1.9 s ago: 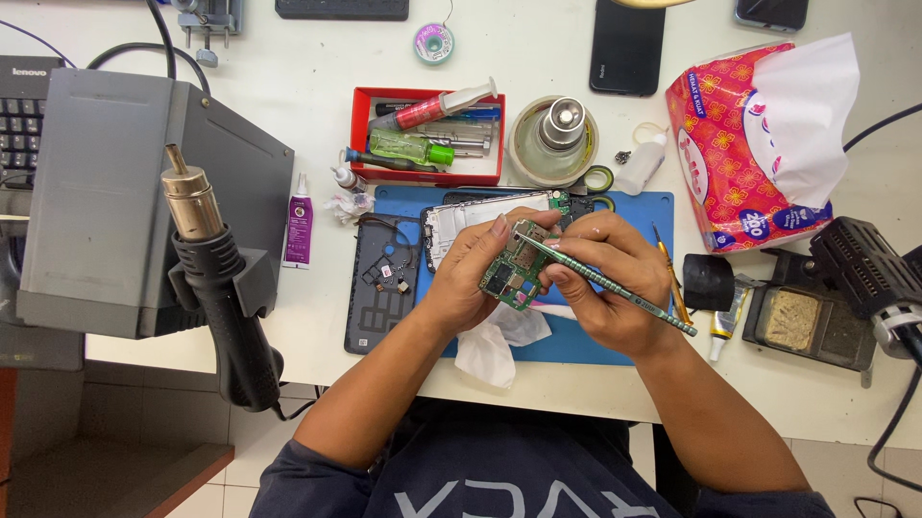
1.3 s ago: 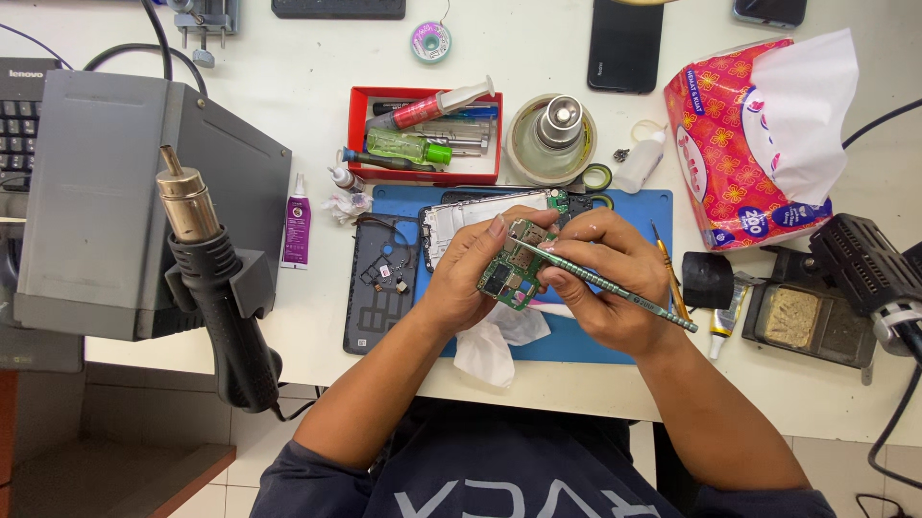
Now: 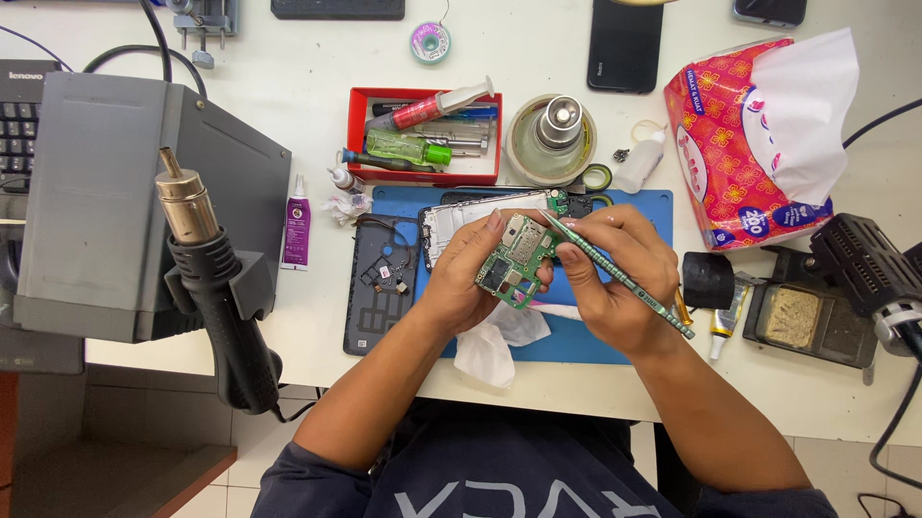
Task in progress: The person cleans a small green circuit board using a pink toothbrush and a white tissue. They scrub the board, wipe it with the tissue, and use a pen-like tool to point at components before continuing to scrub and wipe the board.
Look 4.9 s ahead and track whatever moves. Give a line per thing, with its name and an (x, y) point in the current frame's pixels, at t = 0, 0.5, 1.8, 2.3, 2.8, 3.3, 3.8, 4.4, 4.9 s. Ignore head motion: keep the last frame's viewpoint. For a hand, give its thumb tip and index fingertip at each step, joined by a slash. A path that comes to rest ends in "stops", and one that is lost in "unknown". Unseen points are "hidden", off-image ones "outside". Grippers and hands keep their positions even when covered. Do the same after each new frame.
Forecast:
small green circuit board: (516, 262) (533, 251) (523, 209) stops
green metal tweezers: (617, 273) (631, 266) (627, 286) (619, 287) (621, 286) (622, 282) (639, 279) stops
left hand: (497, 215)/(550, 217) (514, 237)/(538, 193) (532, 242)/(467, 185) (528, 245)/(452, 193) (528, 246)/(448, 192) stops
right hand: (568, 244)/(567, 227) (583, 244)/(577, 238) (565, 252)/(565, 248) (557, 255)/(556, 244) (558, 254)/(558, 245) (559, 251)/(558, 243) (570, 251)/(569, 245) stops

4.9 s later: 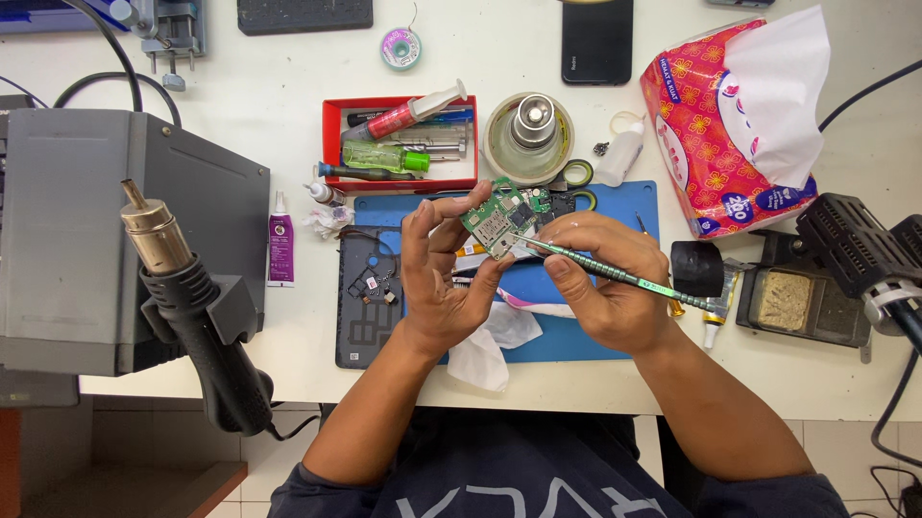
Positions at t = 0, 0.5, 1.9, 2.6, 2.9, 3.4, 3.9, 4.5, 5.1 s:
small green circuit board: (498, 219) (509, 225) (522, 217) (530, 222) (531, 223) (535, 224) (532, 225) (526, 224) (548, 229)
left hand: (508, 253)/(418, 200) (520, 254)/(471, 212) (510, 260)/(466, 232) (515, 261)/(481, 232) (517, 262)/(483, 234) (522, 264)/(491, 234) (520, 263)/(487, 225) (509, 261)/(461, 205) (504, 255)/(509, 240)
right hand: (549, 252)/(547, 250) (544, 246)/(547, 254) (560, 254)/(563, 254) (559, 255)/(563, 258) (558, 257)/(560, 260) (558, 251)/(562, 256) (557, 253)/(562, 259) (602, 247)/(595, 188) (547, 247)/(570, 198)

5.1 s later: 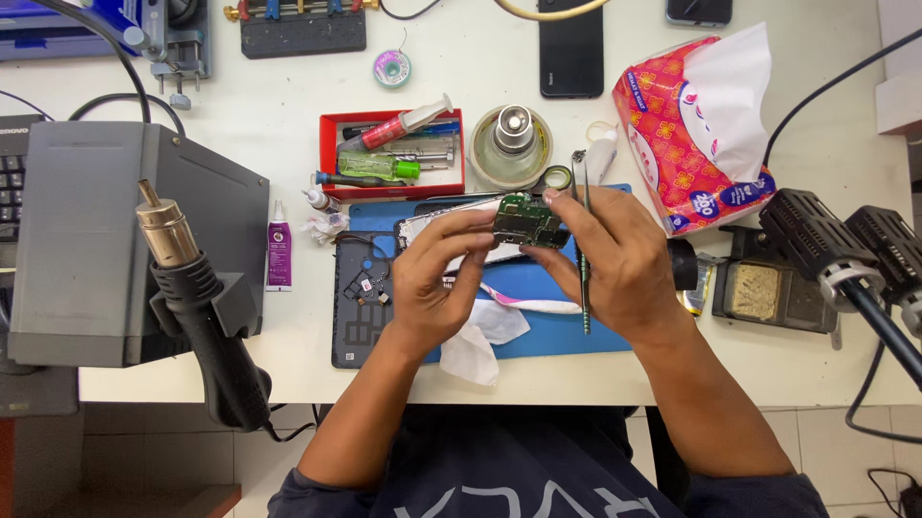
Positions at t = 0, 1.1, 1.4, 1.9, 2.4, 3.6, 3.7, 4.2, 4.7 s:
small green circuit board: (529, 222) (511, 282) (474, 267) (468, 258) (448, 267) (484, 214) (480, 218) (453, 203) (446, 230)
green metal tweezers: (583, 245) (552, 316) (582, 298) stops
pink and white toothbrush: (533, 304) (533, 304) (533, 304) (520, 305) (549, 282) (565, 161) (566, 164) (527, 255) (519, 272)
left hand: (489, 247)/(492, 231) (489, 301)/(491, 264) (459, 293)/(452, 259) (454, 283)/(443, 252) (445, 293)/(410, 264) (480, 249)/(452, 210) (479, 246)/(449, 207) (457, 240)/(421, 207) (454, 267)/(410, 233)
right hand: (529, 239)/(547, 192) (516, 302)/(519, 258) (602, 282)/(574, 257) (539, 307)/(533, 280) (563, 297)/(563, 283) (596, 201)/(583, 174) (596, 203)/(585, 178) (559, 273)/(541, 265) (562, 273)/(543, 272)

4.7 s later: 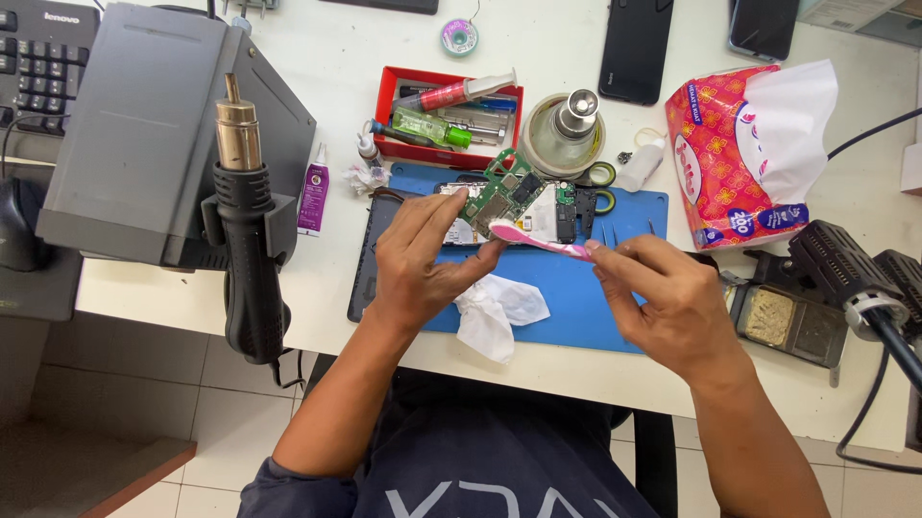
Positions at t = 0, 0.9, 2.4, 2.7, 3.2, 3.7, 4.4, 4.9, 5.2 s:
small green circuit board: (501, 194) (516, 211) (523, 207) (512, 208) (528, 215) (528, 211) (523, 212) stops
pink and white toothbrush: (565, 249) (573, 250) (579, 251) (592, 249) (587, 261) (593, 258) (606, 248) (583, 252) (577, 256)
left hand: (499, 234)/(468, 189) (506, 245)/(483, 203) (515, 239)/(488, 201) (513, 249)/(481, 211) (525, 256)/(497, 219) (527, 254)/(493, 214) (523, 255)/(487, 213) (525, 264)/(491, 224) (519, 254)/(495, 212)
right hand: (604, 258)/(586, 254) (603, 262)/(588, 257) (610, 256)/(598, 252) (626, 275)/(615, 256) (627, 280)/(614, 261) (624, 273)/(615, 259) (641, 258)/(634, 245) (622, 256)/(614, 248) (609, 256)/(598, 247)

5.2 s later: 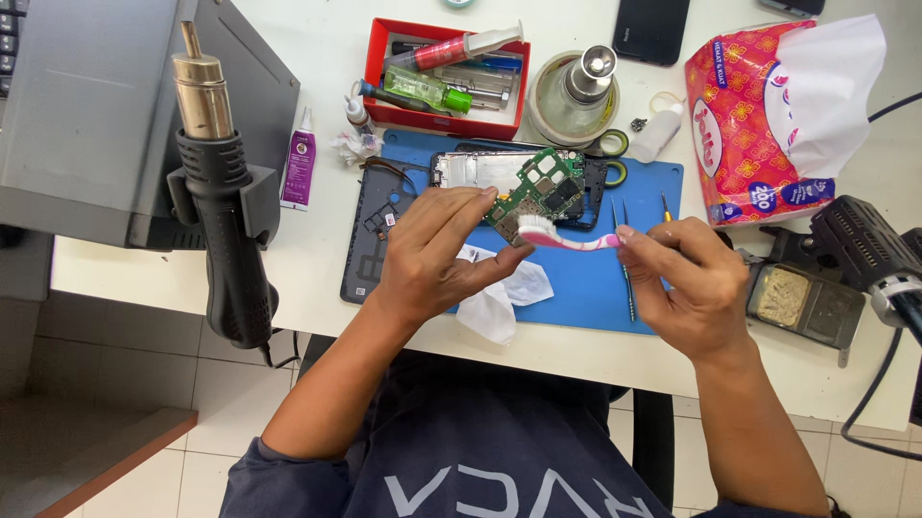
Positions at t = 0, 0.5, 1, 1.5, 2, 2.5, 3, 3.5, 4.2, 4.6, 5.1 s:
small green circuit board: (532, 197) (525, 192) (513, 190) (519, 186) (519, 187) (521, 188) (515, 202) (522, 204) (523, 205) (520, 204) (512, 203)
pink and white toothbrush: (594, 243) (586, 238) (612, 240) (585, 249) (582, 251) (581, 253) (576, 260) (584, 257) (595, 250) (588, 253) (579, 254)
left hand: (524, 236)/(501, 191) (520, 236)/(495, 194) (513, 228)/(477, 191) (514, 227)/(483, 187) (515, 226)/(488, 187) (519, 228)/(489, 190) (514, 244)/(486, 205) (517, 244)/(489, 204) (517, 251)/(487, 213) stops
right hand: (620, 238)/(609, 229) (623, 237)/(612, 228) (631, 259)/(624, 241) (599, 265)/(587, 251) (597, 268)/(580, 256) (600, 266)/(584, 254) (604, 273)/(587, 263) (609, 264)/(594, 253) (629, 262)/(613, 249) (617, 266)/(605, 248) (608, 272)/(596, 253)

